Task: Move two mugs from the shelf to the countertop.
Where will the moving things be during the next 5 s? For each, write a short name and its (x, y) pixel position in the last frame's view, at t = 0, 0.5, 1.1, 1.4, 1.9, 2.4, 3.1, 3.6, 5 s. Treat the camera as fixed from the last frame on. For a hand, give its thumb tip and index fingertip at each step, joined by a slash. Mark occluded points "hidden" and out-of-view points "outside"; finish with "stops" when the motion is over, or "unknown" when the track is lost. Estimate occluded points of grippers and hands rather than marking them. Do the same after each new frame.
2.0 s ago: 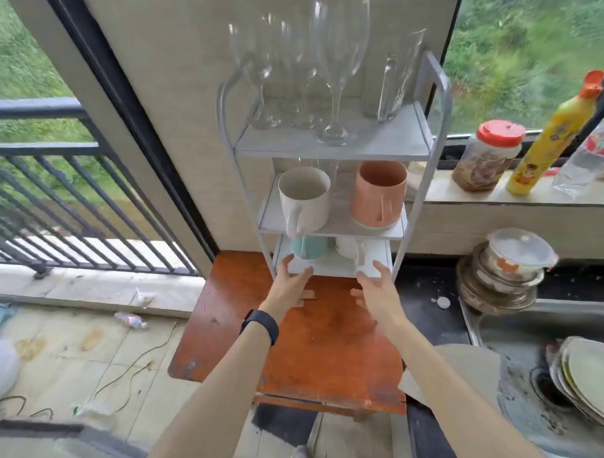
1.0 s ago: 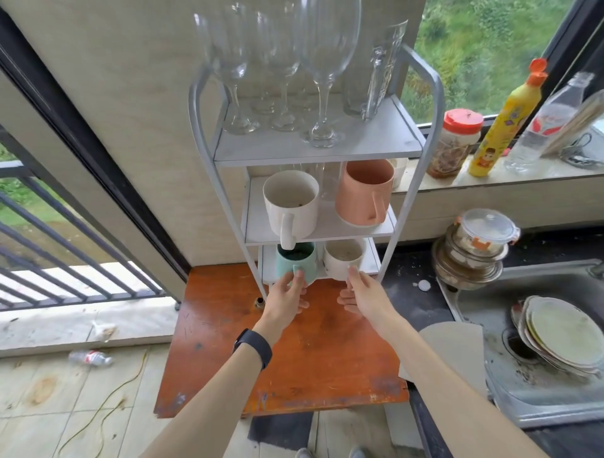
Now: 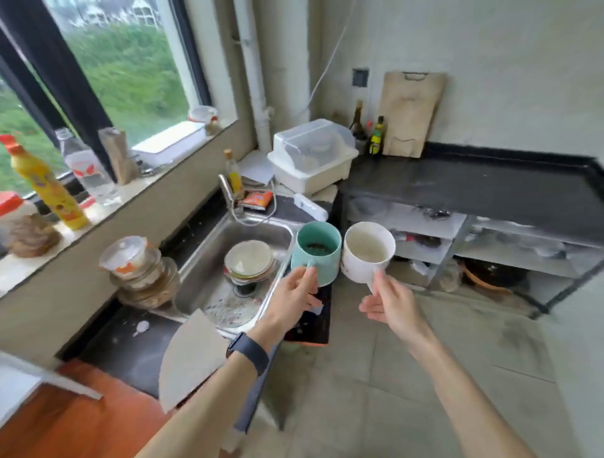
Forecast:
teal mug: (317, 252) (511, 204) (577, 150) (593, 152) (595, 143) (566, 154) (562, 163) (559, 155) (558, 158)
white mug: (367, 251) (575, 205) outside outside outside (601, 150) (590, 161) (583, 155) outside
left hand: (314, 269)/(317, 287) (505, 217)/(504, 235) (570, 159)/(563, 173) (588, 158)/(582, 171) (593, 147)/(593, 158) (570, 158)/(571, 166) (564, 169)/(565, 173) (563, 161)/(563, 166) (545, 140)/(537, 138)
right hand: (377, 272)/(372, 298) (576, 228)/(559, 251) outside outside outside (600, 159)/(592, 169) (588, 172)/(579, 182) (584, 165)/(574, 175) (577, 141)/(570, 143)

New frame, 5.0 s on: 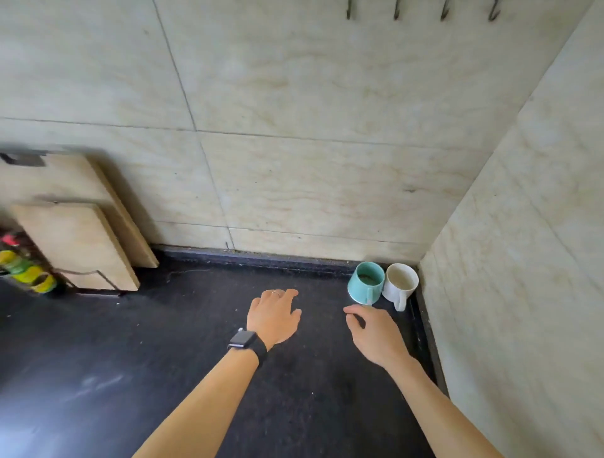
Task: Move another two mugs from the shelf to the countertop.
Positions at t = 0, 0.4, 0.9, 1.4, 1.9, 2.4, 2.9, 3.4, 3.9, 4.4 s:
left hand: (299, 307)/(295, 289) outside unknown
right hand: (350, 316)/(344, 310) (55, 418)/(49, 395) unknown

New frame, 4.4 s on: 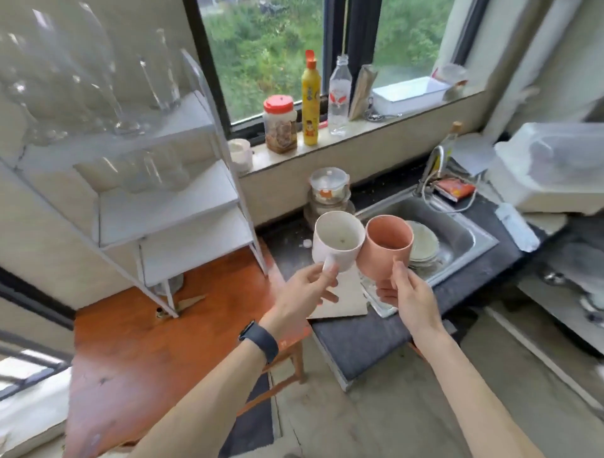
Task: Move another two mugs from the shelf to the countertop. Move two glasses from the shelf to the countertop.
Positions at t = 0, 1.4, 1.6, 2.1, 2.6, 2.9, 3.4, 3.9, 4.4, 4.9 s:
white mug: (338, 241) outside outside outside outside outside outside outside outside outside
salmon pink mug: (385, 247) outside outside outside outside outside outside outside outside outside
left hand: (336, 262)/(343, 273) outside outside outside outside outside outside outside outside outside
right hand: (397, 261)/(381, 279) outside outside outside outside outside outside outside outside outside

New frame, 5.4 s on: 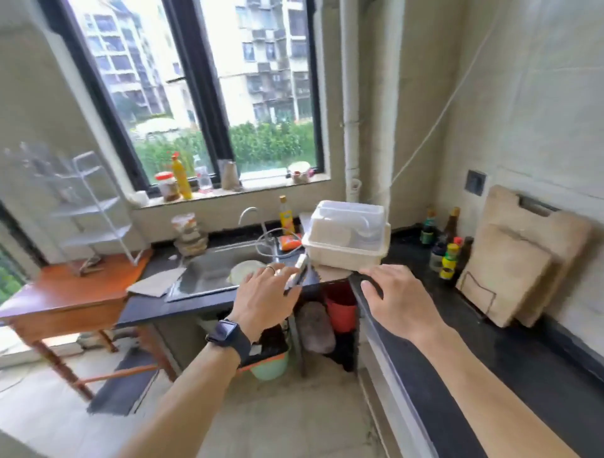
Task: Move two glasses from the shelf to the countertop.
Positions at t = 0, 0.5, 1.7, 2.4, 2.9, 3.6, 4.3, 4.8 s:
ribbed glass mug: hidden hidden (70, 194) (70, 194) (55, 195) (49, 193) (65, 211) (117, 248)
smooth clear glass mug: hidden hidden (84, 194) (84, 194) (81, 196) (70, 194) (80, 215) (126, 268)
left hand: (298, 285)/(298, 268) outside/(2, 279) (5, 216)/(11, 211) (70, 198)/(73, 195) (59, 195)/(60, 197) (49, 194)/(61, 204) (59, 218)/(69, 225) (112, 257)/(116, 268)
right hand: (366, 281)/(360, 272) (73, 275)/(74, 263) (43, 208)/(46, 204) (74, 198)/(78, 194) (76, 198)/(76, 199) (63, 186)/(66, 205) (72, 213)/(74, 229) (109, 267)/(113, 288)

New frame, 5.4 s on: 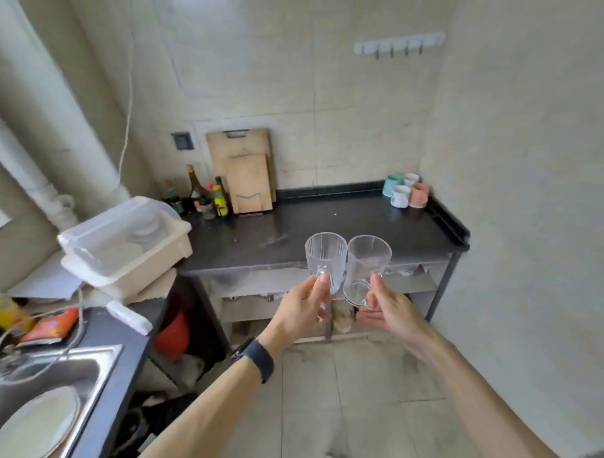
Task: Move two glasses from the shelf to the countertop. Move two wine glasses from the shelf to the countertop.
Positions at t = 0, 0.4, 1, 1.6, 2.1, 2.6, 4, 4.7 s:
ribbed glass mug: (326, 262) (381, 201) (390, 174) (373, 183) (368, 186) (364, 178) (366, 159) hidden
smooth clear glass mug: (365, 270) (411, 209) (413, 181) (388, 190) (381, 188) (378, 177) (377, 157) hidden
left hand: (324, 276)/(328, 296) (381, 210)/(382, 228) (390, 180)/(392, 193) (374, 189)/(378, 198) (367, 196)/(371, 202) (365, 187)/(369, 195) (355, 176)/(348, 176) (276, 195)/(253, 192)
right hand: (374, 272)/(373, 306) (419, 208)/(419, 234) (418, 177)/(418, 197) (390, 189)/(387, 204) (383, 192)/(380, 200) (379, 180)/(374, 190) (371, 170)/(368, 170) (292, 168)/(276, 165)

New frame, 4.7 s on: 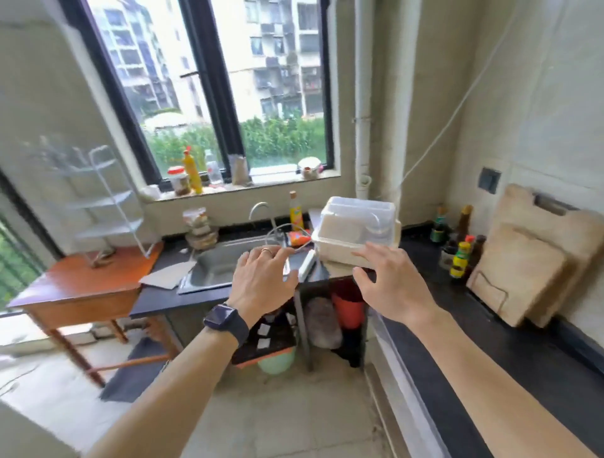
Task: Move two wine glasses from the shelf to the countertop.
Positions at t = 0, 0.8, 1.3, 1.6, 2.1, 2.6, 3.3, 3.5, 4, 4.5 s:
wine glass: hidden hidden (67, 149) (67, 149) (67, 149) (67, 148) (40, 133) (54, 133) (131, 176) (168, 280)
patterned glass mug: hidden hidden (92, 152) (92, 152) (92, 152) (93, 151) (76, 134) (86, 139) (141, 189) (148, 313)
left hand: (295, 269)/(293, 250) outside outside (10, 176)/(14, 171) (58, 161)/(56, 154) (72, 151)/(72, 150) (43, 132)/(54, 133) (57, 133)/(70, 133) (130, 181)/(146, 178) (155, 292)/(186, 285)
right hand: (356, 270)/(355, 253) (10, 231)/(17, 215) (37, 187)/(39, 175) (49, 171)/(50, 161) (66, 157)/(75, 151) (81, 145)/(86, 153) (74, 134)/(72, 143) (82, 141)/(79, 151) (124, 191)/(123, 205) (122, 322)/(106, 333)

